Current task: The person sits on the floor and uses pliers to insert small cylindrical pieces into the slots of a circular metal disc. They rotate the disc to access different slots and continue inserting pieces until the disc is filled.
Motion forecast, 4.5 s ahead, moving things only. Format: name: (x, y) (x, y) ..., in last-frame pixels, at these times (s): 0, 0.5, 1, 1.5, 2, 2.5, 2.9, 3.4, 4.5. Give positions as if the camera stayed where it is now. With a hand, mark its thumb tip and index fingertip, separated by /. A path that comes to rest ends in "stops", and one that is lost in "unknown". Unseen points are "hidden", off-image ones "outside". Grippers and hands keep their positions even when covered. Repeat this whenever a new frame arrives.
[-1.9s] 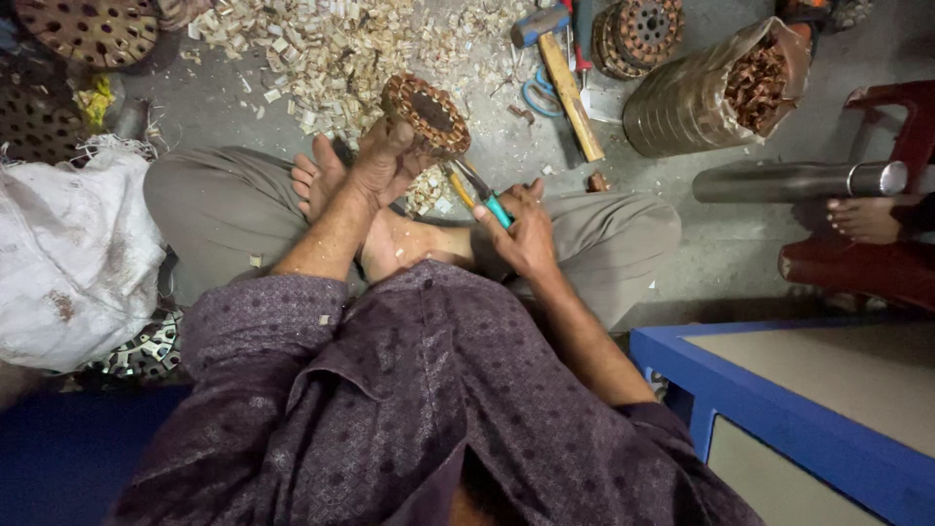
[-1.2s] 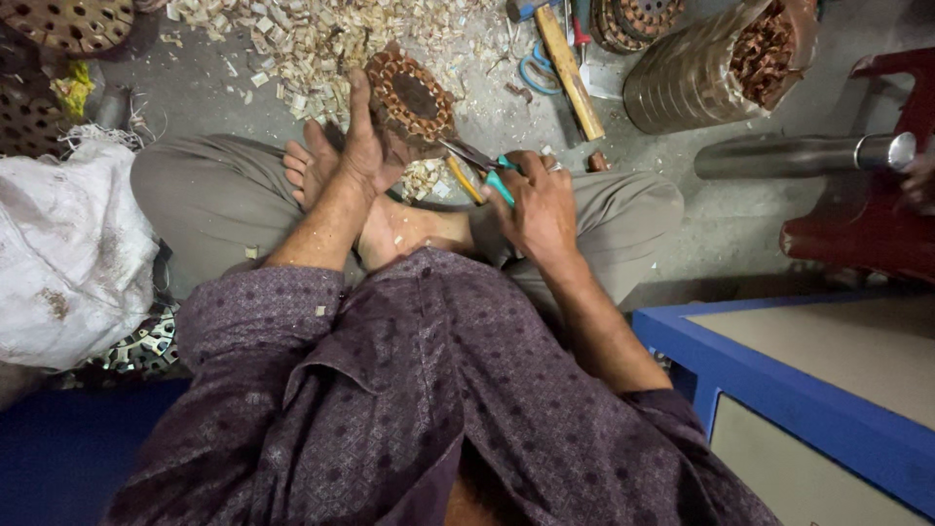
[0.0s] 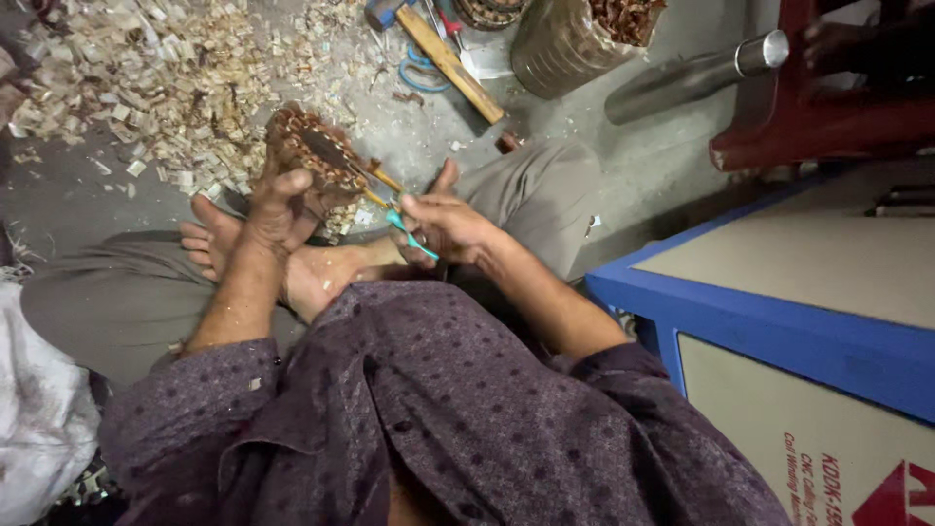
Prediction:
round metal stator disc with copper windings: (317, 152) (301, 160) (295, 160) (287, 164) (284, 168) (287, 159) (299, 162) (279, 157) (296, 162)
teal-handled long-nose pliers: (396, 216) (484, 149) (508, 122) (383, 198) (386, 222) (373, 211) (380, 207) (554, 82) (395, 200)
left hand: (307, 179)/(307, 116) (260, 166)/(309, 135) (230, 163)/(291, 134) (239, 168)/(293, 149) (255, 166)/(291, 150) (252, 167)/(275, 138) (305, 189)/(283, 144) (211, 166)/(286, 131) (258, 168)/(263, 129)
right hand: (410, 199)/(405, 225) (493, 164)/(470, 171) (515, 119)/(489, 126) (388, 221)/(389, 204) (382, 236)/(394, 230) (369, 227)/(379, 221) (379, 214)/(386, 228) (576, 99)/(545, 85) (400, 224)/(400, 204)

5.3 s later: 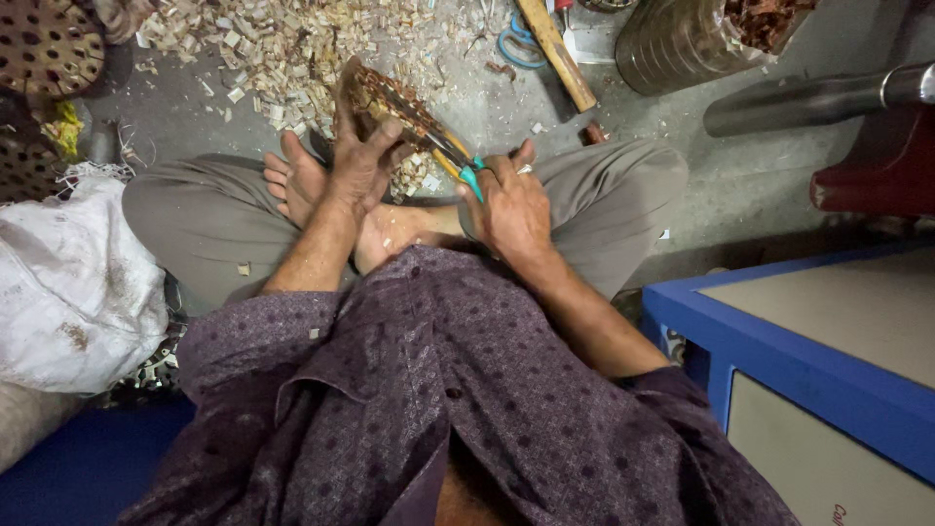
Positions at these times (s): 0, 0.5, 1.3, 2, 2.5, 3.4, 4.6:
round metal stator disc with copper windings: (387, 104) (385, 105) (394, 122) (391, 119) (382, 112) (385, 106) (385, 102)
teal-handled long-nose pliers: (466, 169) (459, 175) (704, 71) (473, 170) (467, 178) (460, 177) (468, 160)
left hand: (397, 128)/(348, 62) (406, 135)/(352, 57) (368, 104)/(389, 89) (367, 120)/(365, 75) (386, 126)/(352, 70) (397, 133)/(356, 68) (368, 115)/(370, 75)
right hand: (460, 189)/(479, 177) (447, 189)/(457, 197) (754, 49)/(710, 29) (475, 198)/(478, 177) (469, 200)/(479, 183) (455, 177)/(450, 204) (472, 190)/(475, 167)

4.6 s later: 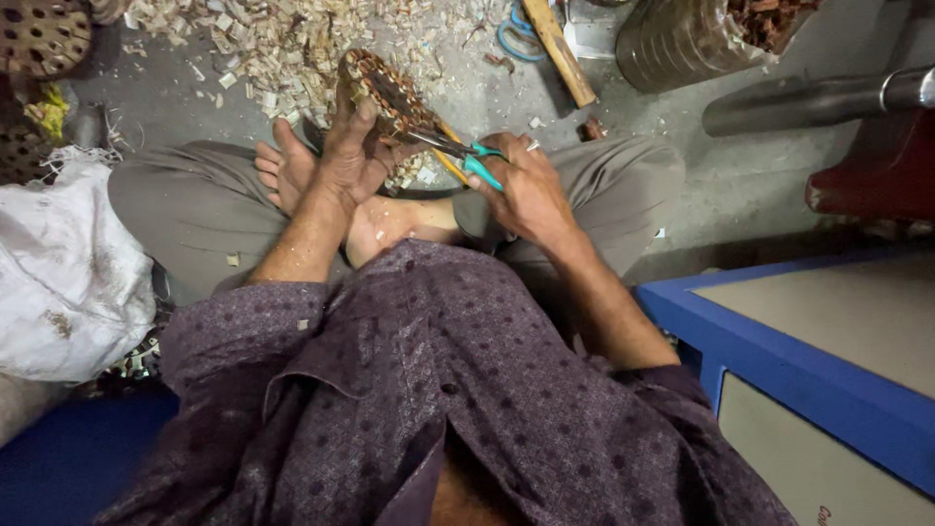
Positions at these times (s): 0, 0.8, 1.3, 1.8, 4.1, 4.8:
teal-handled long-nose pliers: (470, 156) (456, 172) (467, 191) (678, 76) (539, 109) (521, 98)
left hand: (369, 108)/(372, 67) (394, 120)/(353, 59) (364, 113)/(414, 92) (369, 92)/(396, 77) (349, 93)/(361, 56) (354, 95)/(355, 59)
right hand: (474, 186)/(477, 163) (445, 180)/(465, 183) (499, 191)/(500, 175) (705, 72)/(669, 63) (563, 82)/(572, 74) (508, 108)/(533, 115)

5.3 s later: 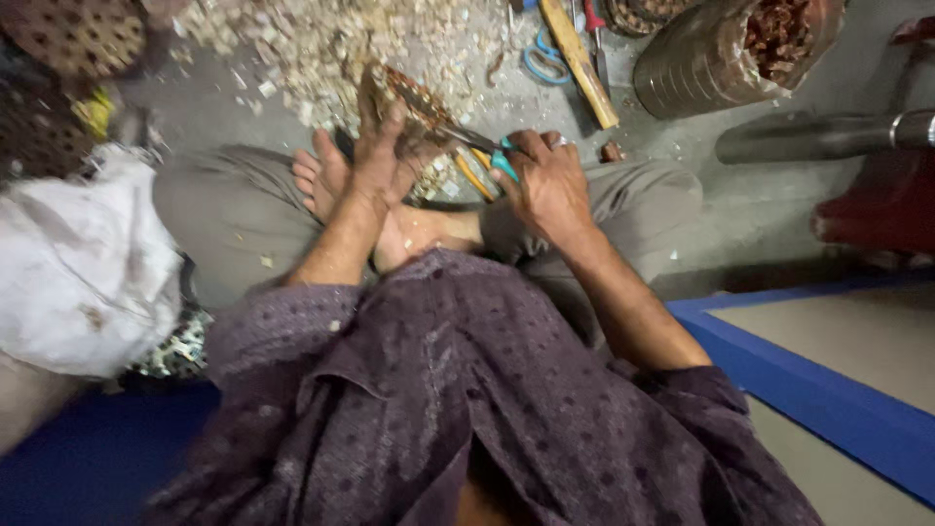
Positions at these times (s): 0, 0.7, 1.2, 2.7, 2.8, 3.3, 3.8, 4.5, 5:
teal-handled long-nose pliers: (495, 152) (486, 176) (475, 183) (491, 162) (487, 172) (479, 170) (530, 158) (515, 161) (493, 165)
left hand: (398, 109)/(369, 67) (418, 121)/(370, 56) (382, 108)/(430, 82) (401, 107)/(376, 61) (411, 112)/(375, 57) (414, 118)/(373, 60) (333, 94)/(403, 80) (359, 91)/(402, 83) (369, 95)/(376, 52)
right hand: (493, 174)/(506, 160) (477, 187)/(491, 196) (496, 167)/(495, 205) (488, 182)/(506, 174) (480, 188)/(499, 202) (469, 178)/(489, 181) (543, 167)/(517, 170) (508, 179)/(512, 171) (490, 184)/(505, 173)

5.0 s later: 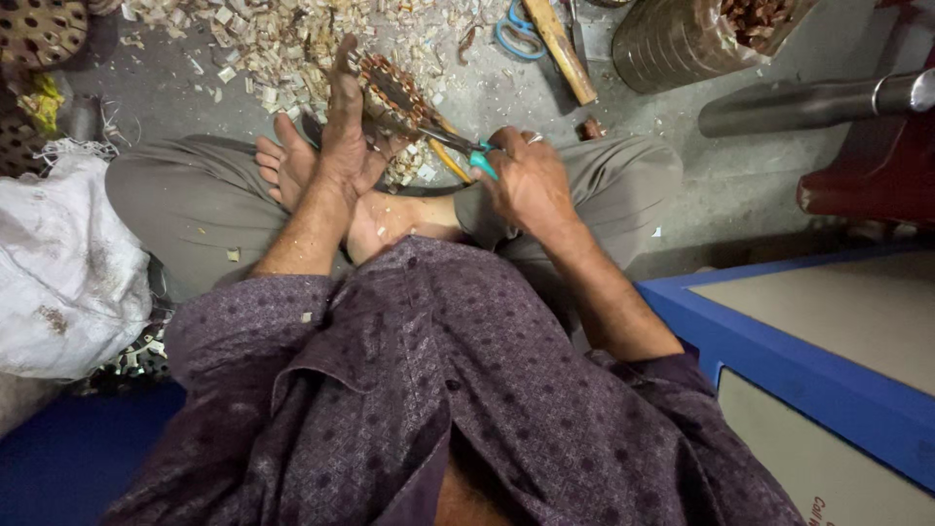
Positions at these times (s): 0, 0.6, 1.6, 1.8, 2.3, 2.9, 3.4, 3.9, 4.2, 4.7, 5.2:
round metal stator disc with copper windings: (390, 92) (388, 96) (374, 93) (388, 96) (382, 88) (385, 89) (388, 98) (367, 87) (382, 100) (382, 93) (388, 94)
teal-handled long-nose pliers: (475, 153) (462, 171) (681, 51) (664, 67) (473, 152) (466, 169) (457, 169) (571, 102) (633, 65) (474, 153) (470, 170)
left hand: (341, 85)/(348, 39) (356, 91)/(345, 44) (312, 75)/(378, 65) (324, 76)/(386, 69) (337, 87)/(387, 80) (388, 110)/(341, 37) (384, 112)/(345, 45) (297, 77)/(377, 61) (326, 72)/(383, 73) (342, 91)/(383, 84) (377, 101)/(365, 59)
right hand: (473, 173)/(487, 161) (453, 180)/(463, 176) (712, 66)/(675, 53) (700, 48)/(654, 53) (476, 181)/(479, 163) (464, 190)/(478, 193) (448, 180)/(460, 191) (591, 122)/(558, 109) (655, 45)/(616, 44) (478, 177)/(482, 161) (466, 188)/(485, 185)

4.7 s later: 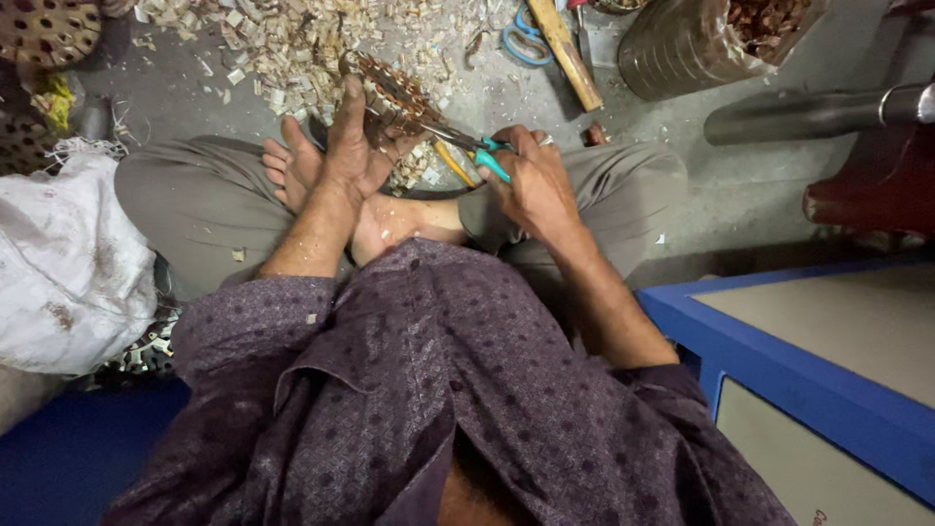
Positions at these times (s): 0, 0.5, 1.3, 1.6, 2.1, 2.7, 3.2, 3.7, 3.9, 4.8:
teal-handled long-nose pliers: (481, 152) (476, 169) (460, 167) (482, 173) (649, 81) (478, 149) (469, 168) (463, 163) (464, 183) (476, 153)
left hand: (351, 88)/(391, 83) (385, 98)/(373, 57) (391, 109)/(369, 61) (336, 92)/(400, 75) (352, 84)/(396, 66) (350, 86)/(400, 80) (387, 101)/(373, 56) (398, 113)/(385, 64) (375, 107)/(418, 78) (332, 80)/(396, 75)
right hand: (484, 176)/(488, 161) (472, 187)/(491, 184) (449, 178)/(461, 177) (507, 161)/(478, 176) (665, 74)/(623, 75) (480, 176)/(487, 162) (464, 180)/(481, 171) (455, 177)/(474, 177) (476, 159)/(470, 206) (472, 169)/(477, 158)

